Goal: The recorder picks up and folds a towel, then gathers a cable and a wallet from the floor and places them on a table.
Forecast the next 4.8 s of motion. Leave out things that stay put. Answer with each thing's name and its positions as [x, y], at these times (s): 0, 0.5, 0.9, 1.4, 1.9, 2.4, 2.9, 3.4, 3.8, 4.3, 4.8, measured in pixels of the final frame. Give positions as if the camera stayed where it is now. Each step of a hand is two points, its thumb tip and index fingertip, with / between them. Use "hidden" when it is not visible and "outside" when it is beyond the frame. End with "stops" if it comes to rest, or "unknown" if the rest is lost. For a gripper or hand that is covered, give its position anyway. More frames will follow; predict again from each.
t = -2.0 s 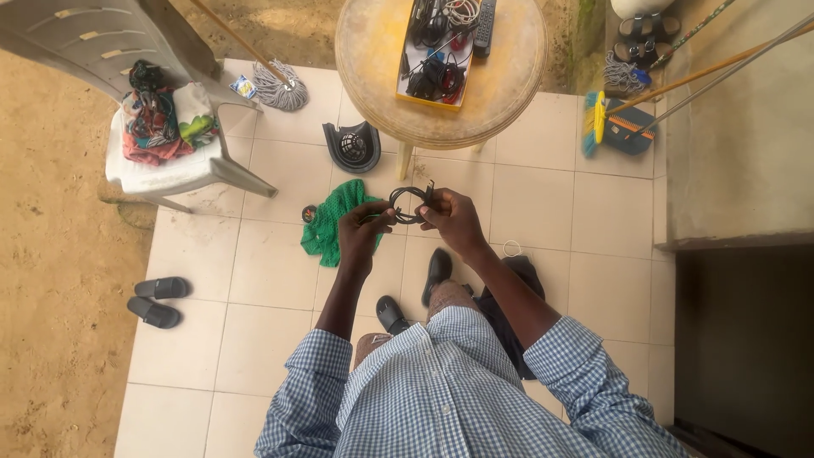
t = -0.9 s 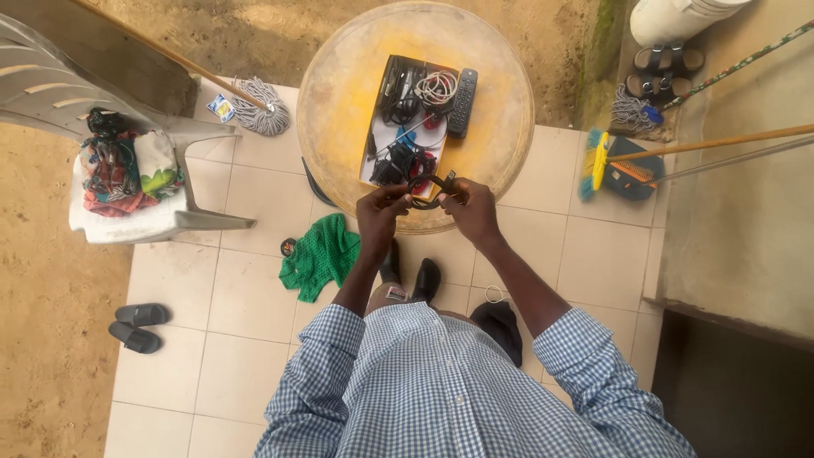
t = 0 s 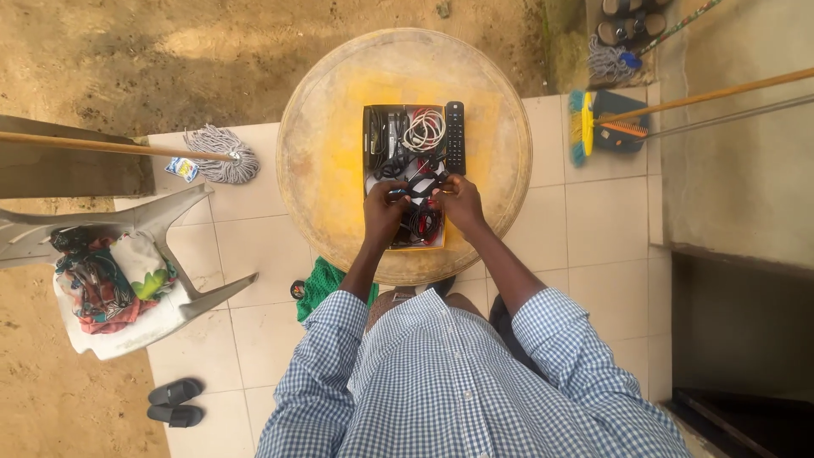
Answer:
coiled black cable: [421, 177] [419, 162] [447, 138] [447, 138] [447, 138] [447, 138] [447, 138] [447, 138] hidden hidden hidden
left hand: [408, 198]/[403, 184] [414, 192]/[407, 177] [413, 184]/[409, 171] [436, 191]/[436, 182] [489, 217]/[493, 209] [542, 262]/[545, 254] [577, 319]/[586, 315] [598, 366]/[608, 365] [609, 384]/[614, 385] [580, 359]/[582, 356] [560, 347]/[563, 340]
right hand: [434, 190]/[436, 180] [435, 188]/[439, 180] [439, 186]/[440, 180] [450, 189]/[448, 185] [497, 215]/[493, 213] [551, 271]/[548, 264] [594, 331]/[592, 323] [616, 382]/[613, 375] [609, 392]/[612, 388] [564, 372]/[562, 370] [536, 333]/[545, 338]

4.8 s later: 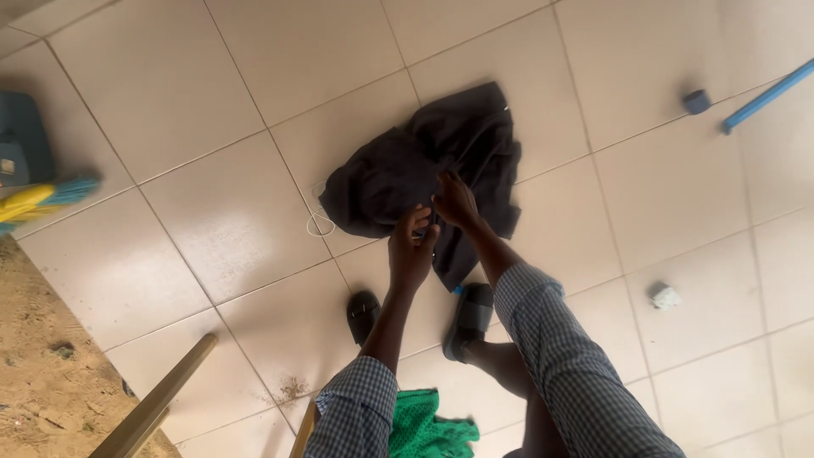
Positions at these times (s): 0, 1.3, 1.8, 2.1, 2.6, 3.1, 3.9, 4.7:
black cloth towel: [426, 172] [445, 442] outside outside hidden hidden outside outside
left hand: [436, 226]/[423, 208] [343, 405]/[394, 344] outside outside unknown
right hand: [434, 194]/[439, 174] outside unknown

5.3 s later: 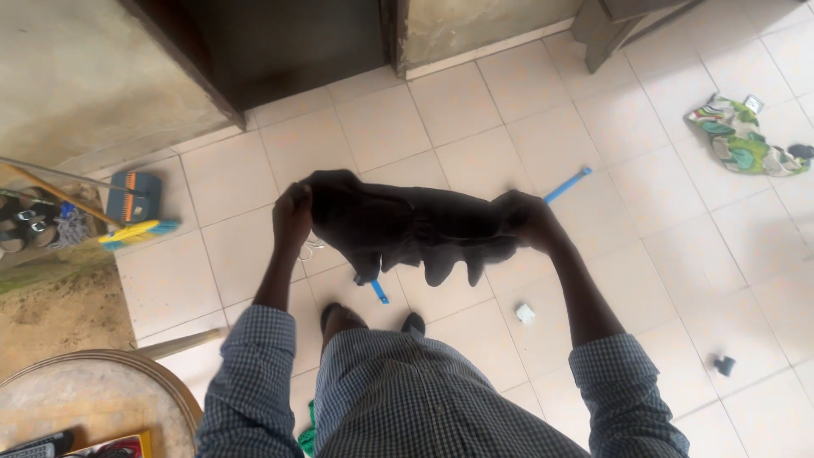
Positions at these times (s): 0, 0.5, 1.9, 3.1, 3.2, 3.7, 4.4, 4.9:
black cloth towel: [407, 224] [447, 201] [517, 15] outside outside outside outside outside
left hand: [299, 180]/[302, 187] [346, 154]/[355, 150] outside outside [423, 6]/[414, 2] [456, 30]/[447, 28] [510, 65]/[508, 66] [506, 57]/[507, 62]
right hand: [501, 223]/[501, 208] [554, 196]/[552, 194] outside outside outside outside outside outside

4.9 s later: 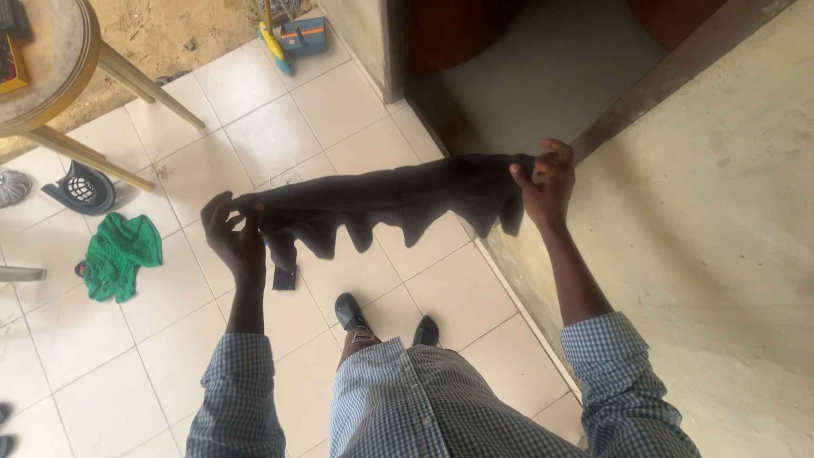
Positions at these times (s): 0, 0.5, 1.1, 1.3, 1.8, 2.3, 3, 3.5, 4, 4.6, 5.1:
black cloth towel: [385, 201] [380, 207] [384, 213] [386, 208] [387, 211] [382, 219] [399, 228] [404, 230] [400, 231] [398, 213] [396, 246]
left hand: [256, 202]/[248, 203] [235, 201]/[233, 205] [256, 202]/[244, 190] [272, 215]/[249, 183] [280, 219]/[262, 181] [280, 212]/[257, 186] [387, 203]/[374, 169] [385, 211]/[380, 192] [369, 241]/[363, 180] [355, 219]/[344, 200] [343, 239]/[347, 230]
right hand: [515, 164]/[528, 168] [502, 174]/[511, 162] [496, 182]/[514, 151] [498, 180]/[519, 143] [496, 183]/[518, 146] [486, 181]/[510, 146] [410, 220]/[423, 154] [383, 238]/[390, 196] [418, 212]/[413, 201] [450, 188]/[450, 164] [446, 194]/[446, 168]

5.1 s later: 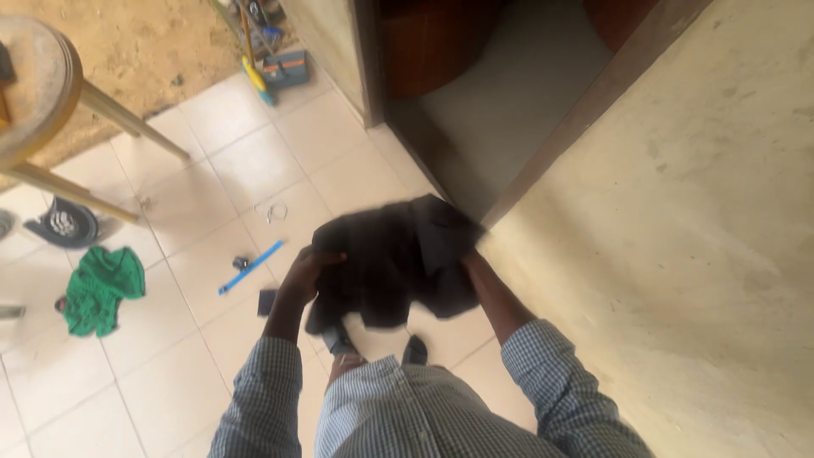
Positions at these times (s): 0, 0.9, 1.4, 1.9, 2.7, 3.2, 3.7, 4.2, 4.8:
black cloth towel: [392, 261] [392, 224] [384, 214] [383, 241] [402, 224] [404, 222] [391, 222] [331, 269] [174, 363]
left hand: [340, 255]/[343, 247] [342, 236]/[313, 199] [328, 225]/[325, 215] [317, 209]/[319, 194] [389, 203]/[374, 185] [377, 194]/[370, 171] [385, 248]/[364, 219] [306, 292]/[277, 238] [197, 359]/[173, 342]
right hand: [439, 209]/[439, 184] [448, 228]/[449, 190] [452, 226]/[444, 182] [445, 219]/[446, 182] [410, 197]/[430, 167] [393, 204]/[422, 155] [411, 199]/[408, 173] [337, 240]/[329, 215] [192, 373]/[167, 325]

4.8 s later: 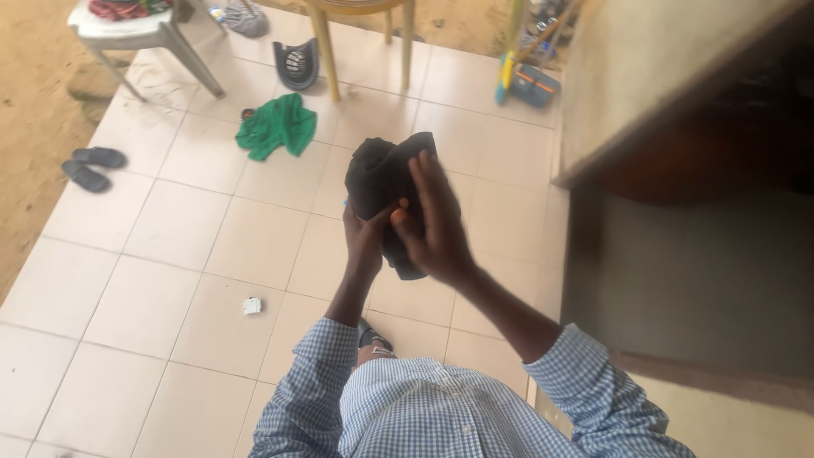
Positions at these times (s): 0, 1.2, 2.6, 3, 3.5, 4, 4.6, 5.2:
black cloth towel: [388, 193] [197, 226] [149, 111] [137, 104] [111, 83] [125, 85] [128, 61] outside
left hand: [398, 205]/[384, 181] [181, 246]/[210, 219] [85, 123]/[125, 107] [113, 116]/[115, 98] [79, 103]/[94, 97] [93, 88]/[100, 76] [83, 48]/[125, 68] outside
right hand: [401, 209]/[420, 164] [188, 231]/[190, 177] [174, 106]/[170, 99] [159, 96]/[151, 89] [117, 23]/[122, 38] [137, 67]/[140, 52] [138, 47]/[146, 27] outside

